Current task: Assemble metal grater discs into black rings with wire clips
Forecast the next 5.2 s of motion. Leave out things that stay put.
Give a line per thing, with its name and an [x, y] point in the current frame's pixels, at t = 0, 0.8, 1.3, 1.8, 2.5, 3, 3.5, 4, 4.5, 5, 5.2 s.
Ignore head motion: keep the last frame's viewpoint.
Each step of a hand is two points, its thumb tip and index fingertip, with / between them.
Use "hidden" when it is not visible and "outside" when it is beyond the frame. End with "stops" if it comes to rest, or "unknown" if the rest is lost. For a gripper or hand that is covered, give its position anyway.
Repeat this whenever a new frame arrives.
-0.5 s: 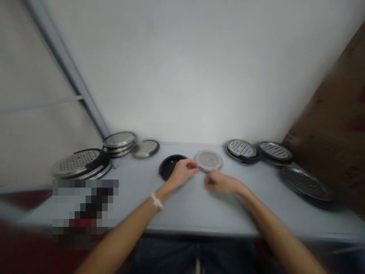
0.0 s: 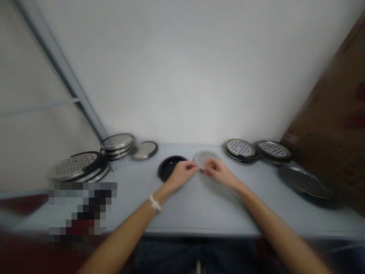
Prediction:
left hand: [199, 168]/[200, 170] [198, 172]/[203, 170] [198, 170]/[201, 171] [199, 170]/[200, 174] [200, 171]/[201, 176] [196, 171]/[198, 175] [199, 173]/[200, 179] [201, 171]/[202, 174] [201, 170]/[201, 172] [202, 173]/[202, 176] [201, 175]/[203, 176]
right hand: [204, 168]/[205, 168] [203, 167]/[204, 163] [202, 168]/[202, 164] [200, 169]/[199, 167] [202, 169]/[199, 167] [200, 171]/[199, 171] [202, 168]/[202, 170] [204, 170]/[199, 172] [202, 169]/[202, 174] stops

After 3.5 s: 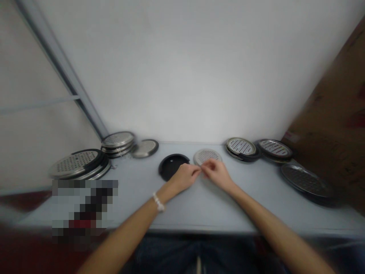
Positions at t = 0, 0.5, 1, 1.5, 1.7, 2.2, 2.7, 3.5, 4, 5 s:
left hand: [200, 172]/[201, 177] [202, 169]/[202, 172] [201, 168]/[201, 170] [202, 172]/[203, 174] [202, 173]/[204, 174] [201, 174]/[203, 175] [200, 174]/[202, 175] [199, 170]/[201, 171] [197, 171]/[198, 175] [199, 167]/[199, 167]
right hand: [202, 167]/[203, 169] [205, 169]/[200, 171] [202, 167]/[203, 172] [205, 170]/[204, 174] [205, 171]/[204, 175] [205, 171]/[204, 177] [205, 172]/[204, 177] [203, 168]/[201, 171] [203, 168]/[202, 169] [204, 166]/[202, 167]

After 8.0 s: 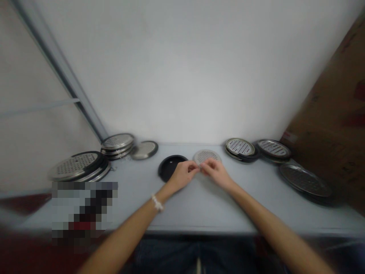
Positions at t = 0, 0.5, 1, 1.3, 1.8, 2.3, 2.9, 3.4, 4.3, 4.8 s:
round black plastic holder: [172, 167] [172, 167] [172, 167] [172, 167] [172, 167] [172, 167] [172, 167] [172, 167] [178, 164] [182, 165]
perforated metal grater disc: [206, 158] [206, 158] [206, 158] [206, 158] [206, 158] [206, 158] [205, 160] [207, 156] [196, 165] [198, 165]
small wire clip: [200, 167] [203, 168] [198, 166] [202, 168] [200, 167] [201, 169] [198, 167] [197, 162] [174, 154] [177, 154]
left hand: [199, 170]/[199, 172] [202, 171]/[202, 173] [200, 168]/[198, 172] [200, 169]/[199, 173] [201, 173]/[201, 172] [201, 173]/[201, 177] [196, 166]/[196, 173] [194, 166]/[195, 172] [171, 158]/[173, 162] [176, 156]/[177, 162]
right hand: [201, 163]/[204, 170] [205, 160]/[206, 166] [201, 164]/[204, 171] [202, 161]/[205, 167] [199, 167]/[202, 169] [200, 166]/[203, 167] [203, 171]/[208, 158] [204, 162]/[209, 161] [200, 178]/[203, 169] [199, 179]/[201, 167]

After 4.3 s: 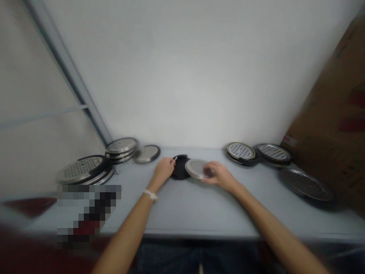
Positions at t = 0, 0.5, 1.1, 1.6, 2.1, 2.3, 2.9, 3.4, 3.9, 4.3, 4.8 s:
round black plastic holder: [180, 167] [184, 169] [188, 172] [188, 172] [188, 173] [188, 173] [188, 176] [192, 172] [187, 165] [195, 163] [194, 172]
perforated metal grater disc: [198, 169] [200, 169] [200, 169] [200, 170] [200, 170] [199, 171] [198, 174] [197, 168] [198, 164] [210, 163] [197, 186]
small wire clip: [176, 158] [179, 158] [183, 158] [184, 158] [185, 158] [186, 158] hidden hidden [179, 155] hidden hidden
left hand: [174, 162]/[175, 166] [178, 160]/[179, 165] [182, 161]/[183, 166] [185, 163]/[187, 168] [186, 163]/[187, 168] [186, 162]/[187, 167] [187, 164]/[189, 168] [188, 159]/[187, 165] [181, 159]/[181, 161] [178, 158]/[177, 160] [183, 159]/[185, 163]
right hand: [202, 181]/[204, 172] [201, 183]/[203, 171] [200, 186]/[200, 170] [202, 189]/[201, 165] [202, 188]/[202, 165] [202, 190]/[201, 166] [200, 193]/[199, 164] [202, 179]/[202, 163] [204, 172]/[205, 162] [205, 166]/[210, 159] [205, 170]/[207, 171]

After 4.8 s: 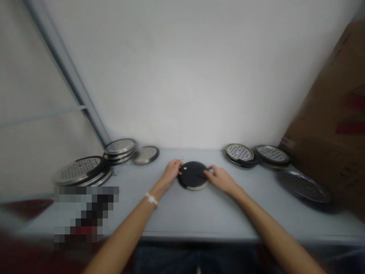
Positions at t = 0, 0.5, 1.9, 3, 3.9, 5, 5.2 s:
round black plastic holder: [193, 174] [194, 174] [199, 168] stops
left hand: [182, 161]/[184, 165] [182, 167]/[180, 173] [196, 178]/[196, 178] [195, 179]/[195, 179] [197, 176]/[197, 175] [197, 178]/[197, 177] [198, 179]/[196, 178]
right hand: [204, 172]/[206, 172] [207, 173]/[203, 162] [199, 177]/[198, 180] [200, 180]/[200, 182] [198, 182]/[199, 177] [199, 179]/[200, 181] [199, 179]/[200, 181]

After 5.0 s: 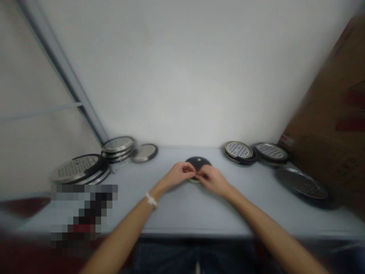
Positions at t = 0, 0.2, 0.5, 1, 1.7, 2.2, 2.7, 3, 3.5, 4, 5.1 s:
left hand: [196, 176]/[196, 174] [196, 176]/[195, 176] [195, 176]/[195, 177] [194, 176]/[195, 176] [196, 175]/[198, 175] [196, 174]/[198, 175] [194, 174]/[197, 176] [193, 174]/[196, 176] [195, 174]/[197, 175] [198, 175]/[200, 176] [195, 166]/[199, 161]
right hand: [197, 177]/[198, 179] [198, 176]/[199, 179] [199, 177]/[199, 180] [200, 177]/[200, 180] [204, 175]/[204, 177] [205, 176]/[203, 179] [205, 176]/[202, 179] [205, 176]/[203, 179] [206, 177]/[203, 179] [207, 177]/[205, 178] [200, 164]/[195, 168]

